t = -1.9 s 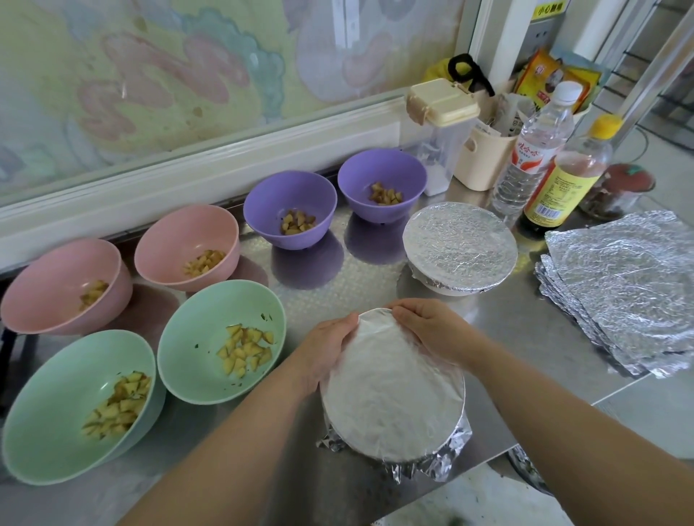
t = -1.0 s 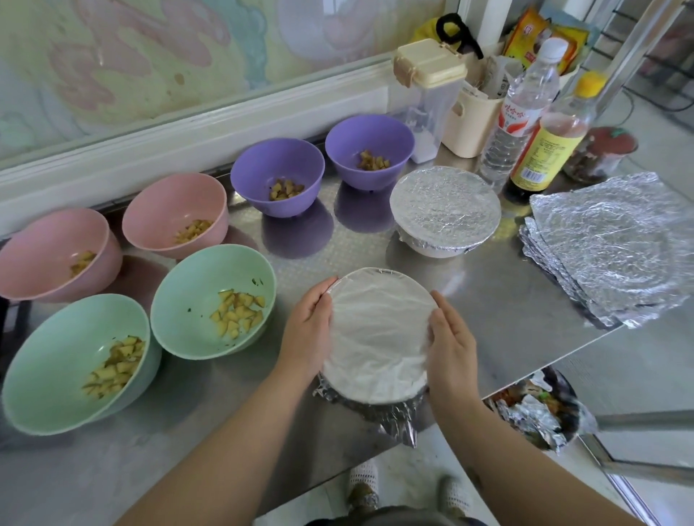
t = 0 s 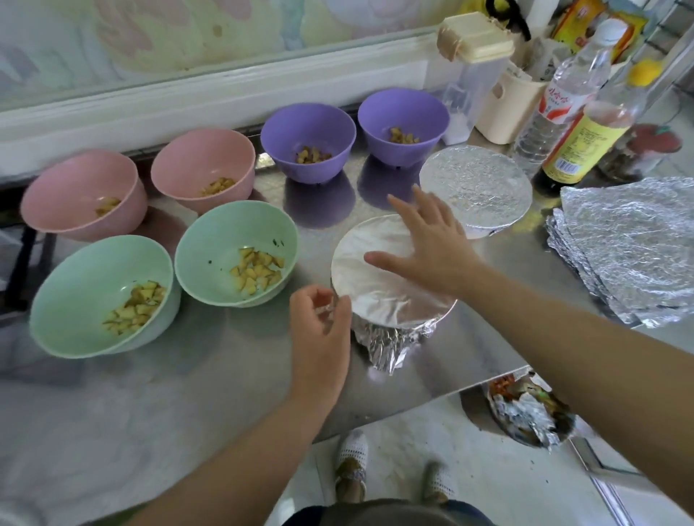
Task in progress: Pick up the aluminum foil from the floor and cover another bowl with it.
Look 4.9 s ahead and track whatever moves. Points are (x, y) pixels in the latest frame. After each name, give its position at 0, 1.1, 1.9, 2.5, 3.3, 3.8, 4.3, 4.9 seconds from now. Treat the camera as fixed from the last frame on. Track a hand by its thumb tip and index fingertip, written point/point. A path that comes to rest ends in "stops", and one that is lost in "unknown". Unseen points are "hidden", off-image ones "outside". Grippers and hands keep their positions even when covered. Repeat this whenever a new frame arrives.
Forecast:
left hand: (348, 299)/(333, 296) (391, 346)/(385, 342) (373, 335)/(362, 321) (378, 318)/(400, 315) (348, 296)/(377, 273) (353, 292)/(382, 281) (324, 309)/(314, 286) (341, 308)/(335, 308)
right hand: (362, 256)/(389, 197) (341, 313)/(364, 219) stops

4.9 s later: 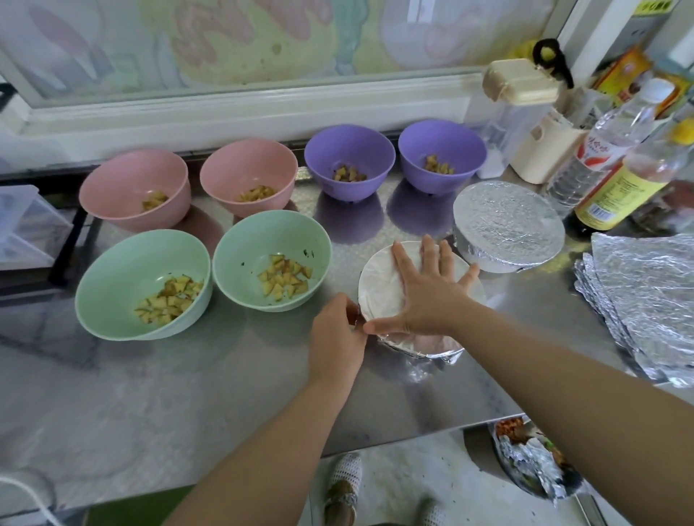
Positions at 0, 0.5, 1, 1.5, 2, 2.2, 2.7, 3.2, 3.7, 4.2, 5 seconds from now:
left hand: (362, 326)/(357, 325) (374, 354)/(388, 320) (360, 337)/(361, 306) (342, 298)/(374, 277) (343, 280)/(350, 272) (366, 347)/(372, 333) (433, 356)/(392, 336) (399, 349)/(394, 347) (401, 350)/(397, 342) (379, 324)/(402, 314) (344, 264)/(394, 288)
right hand: (362, 332)/(398, 242) (362, 332)/(398, 242) (361, 331)/(399, 242) (358, 318)/(403, 241) (395, 303)/(442, 223) (369, 322)/(393, 231) (367, 328)/(390, 237) (367, 328)/(390, 237) (366, 327)/(390, 237) (365, 327)/(391, 238) (362, 316)/(397, 235)

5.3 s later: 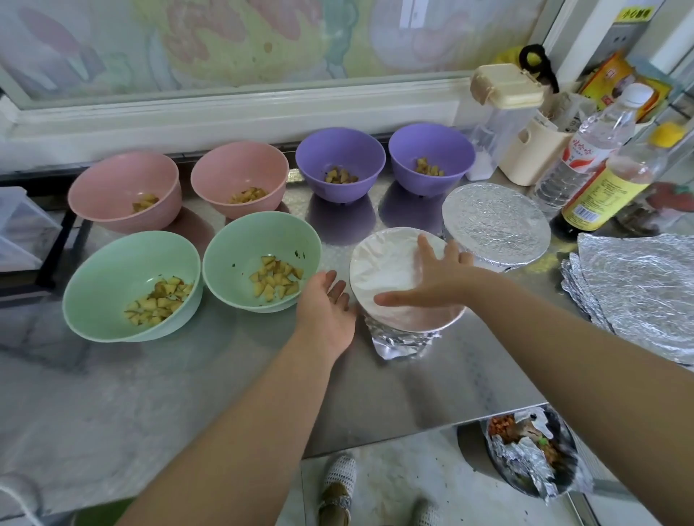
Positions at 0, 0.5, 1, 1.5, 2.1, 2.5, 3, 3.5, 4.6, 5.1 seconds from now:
left hand: (331, 274)/(342, 273) (387, 335)/(362, 311) (370, 333)/(362, 320) (366, 333)/(365, 318) (355, 305)/(382, 299) (341, 270)/(380, 292) (346, 247)/(378, 264) (347, 323)/(351, 308) (377, 299)/(398, 275) (344, 297)/(349, 290)
right hand: (376, 302)/(424, 234) (352, 315)/(390, 232) (354, 316)/(390, 234) (354, 317)/(390, 234) (354, 318)/(390, 235) (355, 317)/(391, 235) (353, 317)/(389, 235) (353, 296)/(393, 215) (351, 305)/(384, 224) (366, 292)/(412, 224)

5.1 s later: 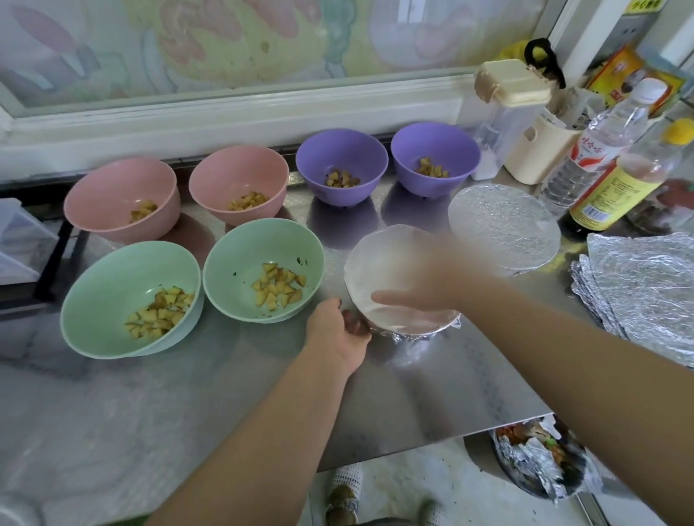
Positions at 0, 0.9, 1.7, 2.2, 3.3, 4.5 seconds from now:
left hand: (348, 305)/(353, 298) (387, 341)/(378, 331) (375, 328)/(378, 328) (378, 329)/(375, 322) (418, 322)/(409, 302) (370, 326)/(361, 312)
right hand: (371, 300)/(416, 229) (363, 319)/(387, 232) (363, 320)/(386, 233) (362, 319)/(386, 233) (363, 318)/(387, 231) (362, 316)/(379, 224)

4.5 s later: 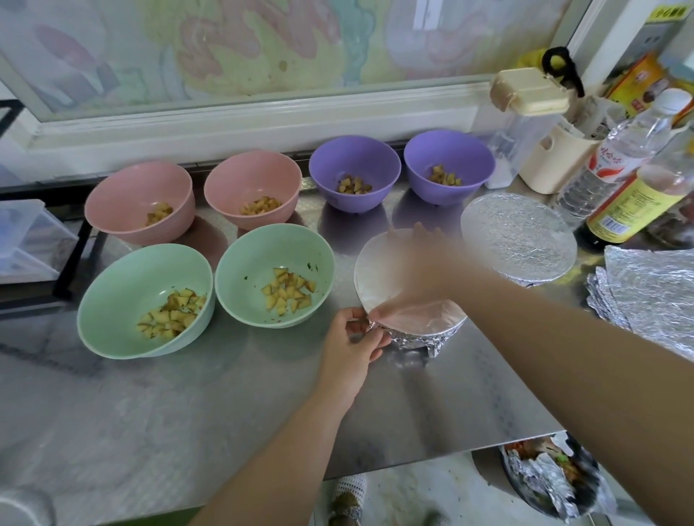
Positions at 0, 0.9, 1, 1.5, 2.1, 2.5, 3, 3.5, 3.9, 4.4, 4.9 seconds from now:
left hand: (379, 334)/(370, 320) (376, 334)/(376, 324) (372, 337)/(372, 328) (378, 340)/(381, 329) (378, 330)/(376, 332) (378, 334)/(370, 325) (364, 333)/(371, 315) (348, 304)/(380, 306) (352, 296)/(375, 280) (348, 277)/(393, 273) (366, 321)/(362, 308)

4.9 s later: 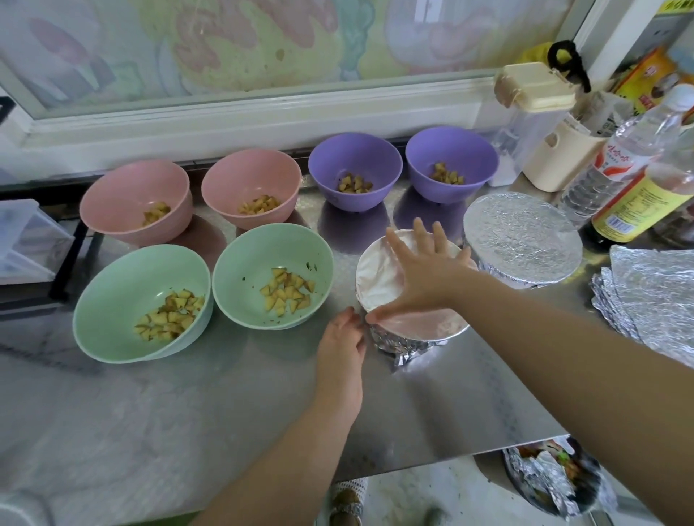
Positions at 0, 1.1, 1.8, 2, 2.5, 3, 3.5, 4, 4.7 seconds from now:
left hand: (367, 324)/(363, 309) (387, 361)/(399, 323) (370, 349)/(385, 283) (364, 341)/(364, 292) (394, 356)/(376, 342) (388, 348)/(378, 350) (380, 367)/(371, 362) (376, 355)/(386, 359) (386, 355)/(386, 368)
right hand: (366, 323)/(389, 228) (366, 324)/(390, 233) (364, 323)/(392, 233) (356, 311)/(401, 232) stops

